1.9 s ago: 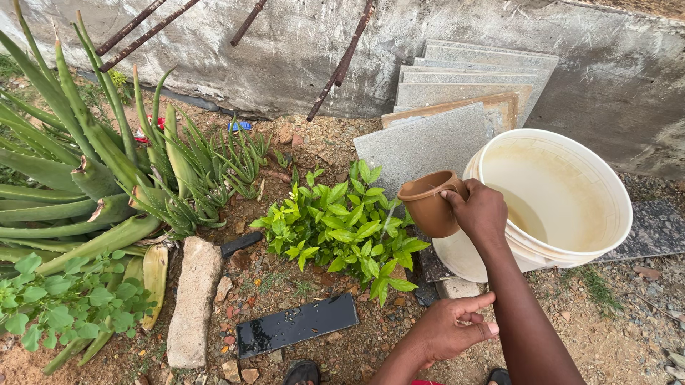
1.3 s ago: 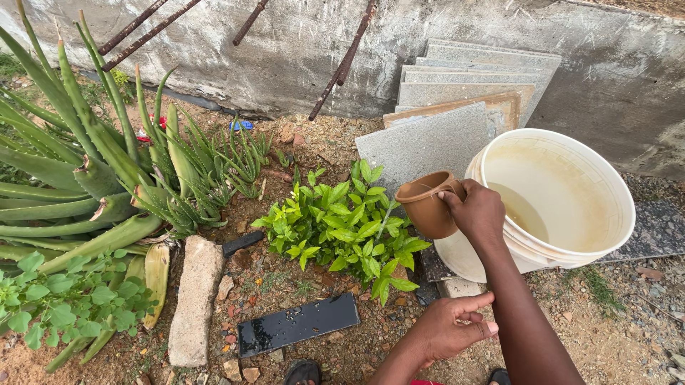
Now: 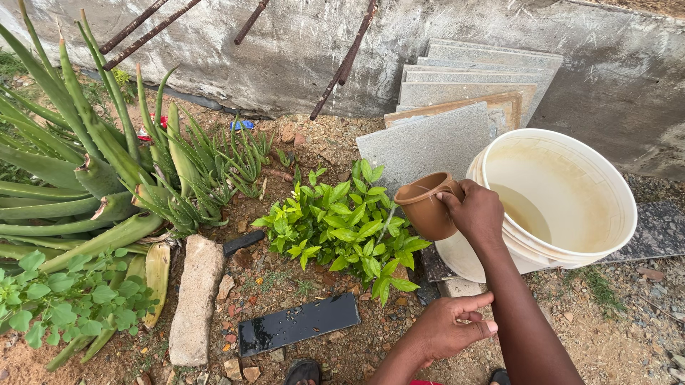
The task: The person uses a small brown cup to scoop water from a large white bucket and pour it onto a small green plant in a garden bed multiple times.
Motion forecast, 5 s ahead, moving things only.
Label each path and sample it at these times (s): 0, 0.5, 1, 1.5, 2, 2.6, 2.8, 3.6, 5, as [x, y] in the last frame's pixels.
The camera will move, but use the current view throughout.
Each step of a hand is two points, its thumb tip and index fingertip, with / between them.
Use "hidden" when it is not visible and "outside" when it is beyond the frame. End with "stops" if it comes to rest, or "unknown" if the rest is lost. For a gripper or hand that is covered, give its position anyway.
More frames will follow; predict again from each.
small brown cup: [428, 205] [426, 205] [425, 206] [423, 206] [417, 209] [408, 211] stops
left hand: [495, 330]/[491, 297] [494, 330]/[489, 297] [492, 330]/[489, 297] [490, 329]/[487, 298] [488, 325]/[485, 299] [481, 319]/[478, 300] [480, 318]/[478, 301] stops
right hand: [437, 195]/[455, 194] [435, 195]/[452, 192] [434, 195]/[451, 193] [432, 197]/[449, 191] [426, 199]/[442, 192] [418, 201]/[433, 196] [417, 201]/[431, 195] [415, 202]/[429, 193] [411, 202]/[426, 193]

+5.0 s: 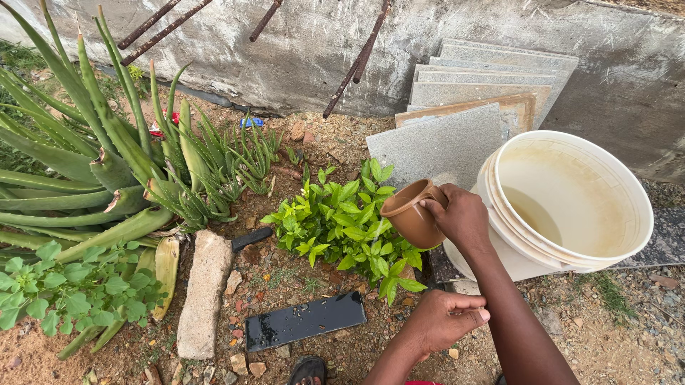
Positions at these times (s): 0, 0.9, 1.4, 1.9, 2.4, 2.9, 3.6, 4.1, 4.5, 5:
small brown cup: [414, 213] [417, 175] [395, 165] [363, 156] [337, 151] [345, 152] [414, 178] [456, 196] [431, 184] [394, 156]
left hand: [487, 318]/[484, 304] [498, 302]/[491, 253] [477, 291]/[465, 235] [448, 274]/[432, 217] [424, 266]/[406, 206] [424, 265]/[411, 208] [489, 296]/[486, 245] [530, 325]/[524, 269] [502, 303]/[497, 247] [473, 286]/[460, 222]
right hand: [422, 202]/[437, 194] [421, 157]/[442, 150] [398, 145]/[421, 138] [363, 136]/[384, 127] [335, 130]/[357, 121] [345, 133]/[365, 124] [414, 160]/[435, 153] [457, 177]/[479, 171] [429, 163]/[449, 155] [394, 138]/[414, 129]

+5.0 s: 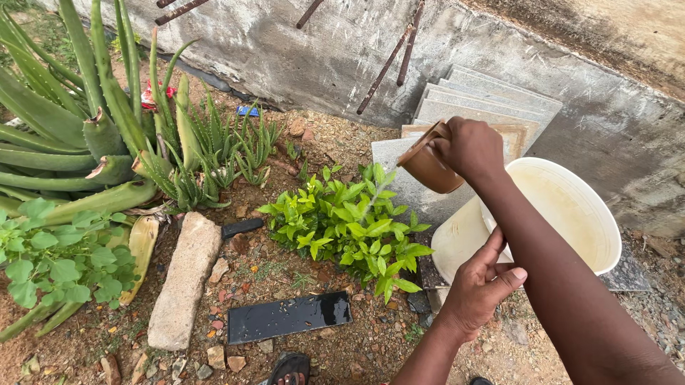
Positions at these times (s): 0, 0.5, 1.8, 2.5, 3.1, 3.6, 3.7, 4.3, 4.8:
small brown cup: [430, 160] [469, 189] [495, 236] [561, 201] [427, 175] [391, 179] [388, 181] [379, 185] [378, 181]
left hand: [525, 274]/[504, 221] [543, 306]/[529, 274] [465, 336]/[453, 310] [491, 341]/[475, 325] [524, 274]/[498, 242] [474, 252]/[465, 226] [470, 252]/[462, 226] [456, 249]/[446, 226] [449, 243]/[442, 222]
right hand: [434, 144]/[453, 139] [495, 173]/[505, 170] [493, 246]/[492, 244] [587, 208]/[592, 211] [456, 167]/[465, 171] [408, 167]/[423, 166] [405, 169]/[420, 169] [394, 171]/[409, 171] [393, 167]/[408, 167]

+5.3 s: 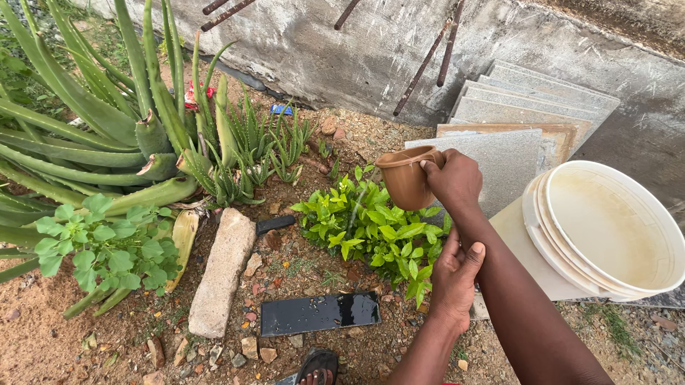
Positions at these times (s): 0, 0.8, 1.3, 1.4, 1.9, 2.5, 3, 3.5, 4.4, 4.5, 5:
small brown cup: [409, 176] [422, 181] [430, 184] [432, 185] [439, 190] [443, 193] [446, 195] [447, 196] [444, 196] stops
left hand: [483, 243]/[465, 219] [493, 246]/[459, 226] [502, 250]/[470, 226] [504, 251]/[472, 226] [511, 256]/[478, 229] stops
right hand: [423, 164]/[438, 164] [435, 168]/[450, 169] [444, 171]/[459, 172] [446, 172]/[461, 174] [453, 176]/[468, 180] [457, 179]/[472, 180] [459, 181]/[474, 183] [462, 183]/[476, 184] [458, 182]/[473, 185] stops

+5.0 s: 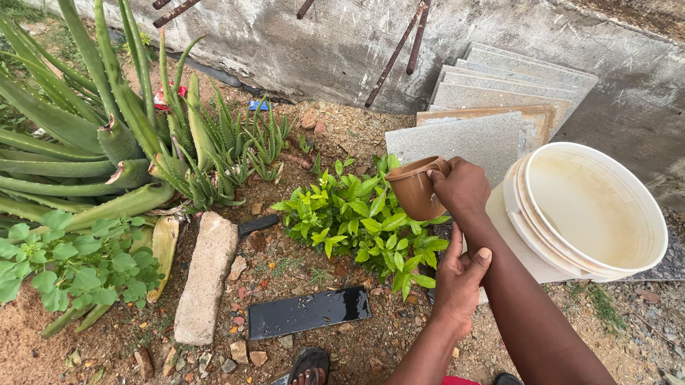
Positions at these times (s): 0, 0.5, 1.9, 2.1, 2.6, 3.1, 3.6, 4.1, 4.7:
small brown cup: [418, 187] [415, 186] [393, 176] [390, 177] [380, 173] [374, 172] [368, 170] [359, 170] [352, 169]
left hand: [491, 249]/[458, 222] [487, 247]/[455, 220] [464, 235]/[436, 207] [461, 235]/[435, 207] [448, 228]/[424, 203] [440, 223]/[417, 200] [434, 222]/[411, 198] [425, 221]/[403, 196] [418, 218]/[398, 195]
right hand: [431, 172]/[445, 174] [427, 172]/[443, 173] [404, 161]/[419, 159] [401, 160]/[416, 159] [390, 156]/[406, 155] [382, 152]/[398, 151] [375, 151]/[391, 148] [367, 150]/[382, 146] [359, 151]/[374, 148]

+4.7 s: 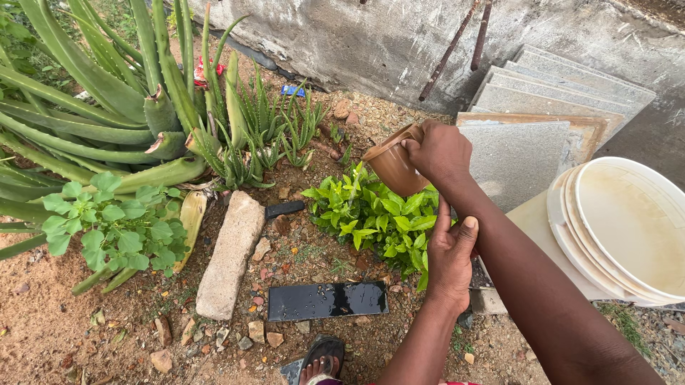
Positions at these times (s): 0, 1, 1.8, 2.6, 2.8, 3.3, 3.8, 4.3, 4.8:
small brown cup: [396, 161] [470, 183] [513, 203] [500, 197] [497, 195] [488, 192] [481, 186] [474, 182] [472, 176]
left hand: [474, 218]/[446, 193] [507, 308]/[489, 276] [506, 355]/[497, 332] [505, 346]/[495, 322] [503, 344]/[496, 321] [500, 340]/[494, 317] stops
right hand: [406, 143]/[422, 142] [478, 166]/[497, 164] [523, 186]/[545, 184] [509, 179]/[529, 174] [506, 178]/[526, 173] [496, 174]/[517, 169] [488, 170]/[509, 162] [482, 166]/[502, 157] [479, 161]/[499, 151]

